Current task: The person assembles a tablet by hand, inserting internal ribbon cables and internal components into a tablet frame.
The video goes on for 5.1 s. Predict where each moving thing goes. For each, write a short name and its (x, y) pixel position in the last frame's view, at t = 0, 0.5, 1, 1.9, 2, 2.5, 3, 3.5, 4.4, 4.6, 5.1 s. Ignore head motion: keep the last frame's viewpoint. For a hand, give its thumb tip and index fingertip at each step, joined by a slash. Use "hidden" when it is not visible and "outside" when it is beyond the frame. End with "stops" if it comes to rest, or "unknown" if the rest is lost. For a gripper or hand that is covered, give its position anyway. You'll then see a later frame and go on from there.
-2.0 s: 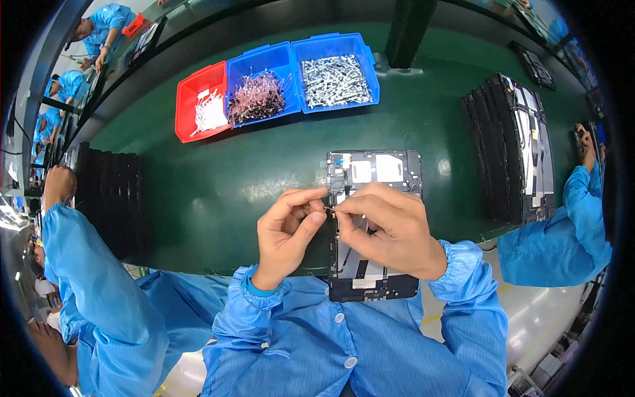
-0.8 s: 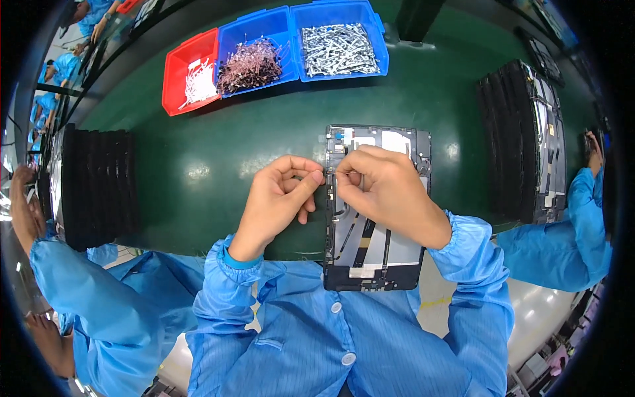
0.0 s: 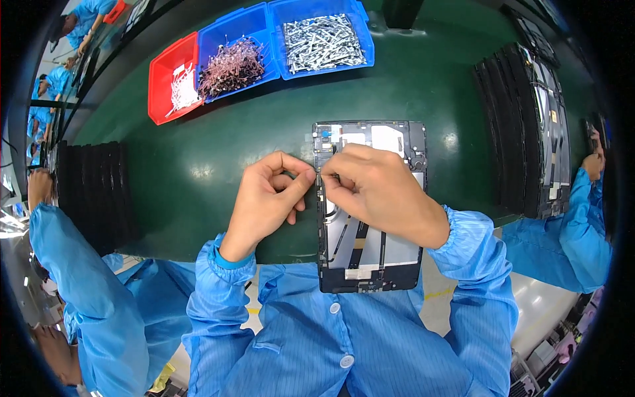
thin silver button strip: hidden hidden hidden hidden hidden hidden (317, 28) (312, 49) (345, 137) (390, 149) (406, 192)
left hand: (312, 175)/(309, 176) (313, 176)/(307, 176) (318, 171)/(308, 166) (316, 161)/(309, 160) (314, 160)/(310, 159) (304, 148)/(301, 147) (303, 68)/(295, 59) (304, 57)/(297, 57) (195, 89)/(212, 86) (151, 101)/(151, 94) (343, 227)/(334, 195)
right hand: (333, 184)/(334, 178) (333, 184)/(331, 177) (341, 175)/(347, 169) (336, 51)/(334, 49) (336, 48)/(325, 38) (343, 46)/(328, 26) (341, 47)/(326, 28) (333, 54)/(329, 38) (361, 145)/(361, 141) (398, 155)/(400, 154) (408, 191)/(413, 193)

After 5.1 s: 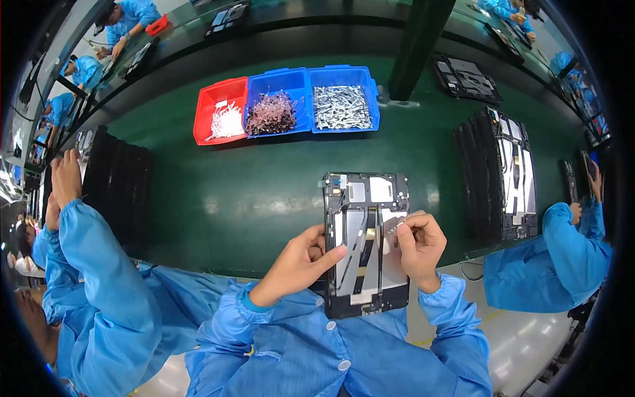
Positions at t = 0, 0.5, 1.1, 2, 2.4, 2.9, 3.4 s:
black tablet frame with silver interior: (366, 244) (305, 176) (311, 179) (312, 182) (312, 180) (320, 183) (323, 187)
thin silver button strip: (396, 227) (406, 216) (343, 232) (344, 242) (346, 242) (354, 239) hidden
left hand: (346, 251)/(338, 229) (322, 230)/(313, 215) (318, 221)/(305, 189) (322, 224)/(309, 199) (323, 224)/(313, 209) (329, 220)/(309, 187) (317, 229)/(308, 202)
right hand: (397, 226)/(401, 228) (410, 213)/(411, 212) (346, 229)/(352, 228) (347, 240)/(358, 242) (353, 234)/(357, 235) (353, 236)/(358, 205) (418, 224)/(426, 175)

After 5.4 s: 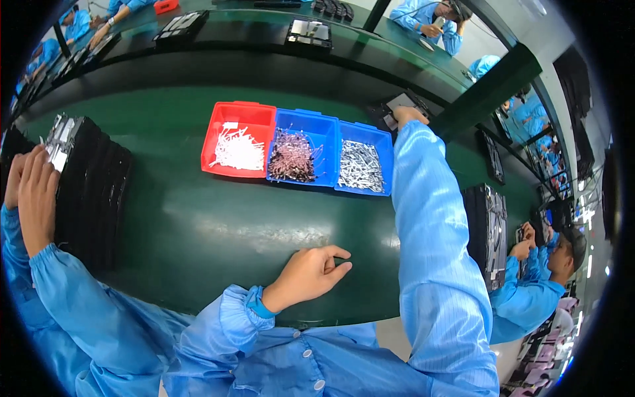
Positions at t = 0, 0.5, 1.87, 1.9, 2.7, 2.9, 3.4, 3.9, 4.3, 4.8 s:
black tablet frame with silver interior: (401, 109) (401, 88) (398, 281) (397, 281) (362, 285) stops
small ribbon cable with pink tab: hidden hidden hidden hidden hidden hidden (279, 167) (273, 157) (355, 256) (358, 277)
left hand: (363, 271)/(362, 261) (356, 270)/(354, 261) (326, 321)/(348, 255) (325, 318)/(349, 256) (314, 235)/(326, 188) (316, 234)/(319, 193) (280, 170)/(273, 163) (272, 161)/(269, 154) (348, 259)/(347, 255) (352, 282)/(355, 270)
right hand: (425, 119)/(430, 124) (407, 90)/(406, 93) (412, 286)/(421, 266) (418, 271)/(429, 254) (376, 311)/(395, 308) (388, 283)/(401, 286) (408, 235)/(409, 246) (408, 235)/(409, 245) (386, 278)/(393, 254) (364, 285)/(371, 278)

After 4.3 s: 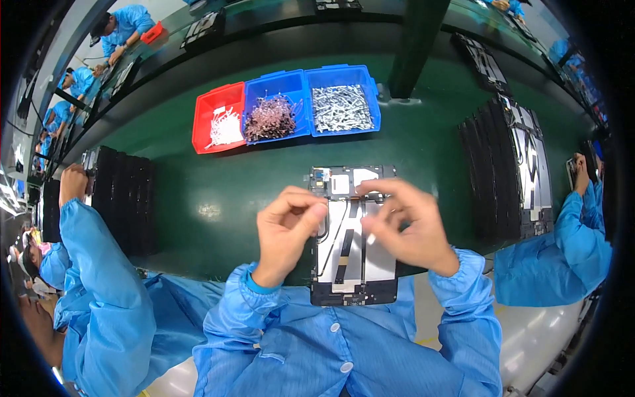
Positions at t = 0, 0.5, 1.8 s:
small ribbon cable with pink tab: (326, 201) (333, 224) (315, 205)
left hand: (318, 206)/(318, 201) (330, 230)/(330, 216) (307, 206)/(305, 202)
right hand: (366, 220)/(369, 192) (341, 232)/(343, 222) (326, 209)/(331, 206)

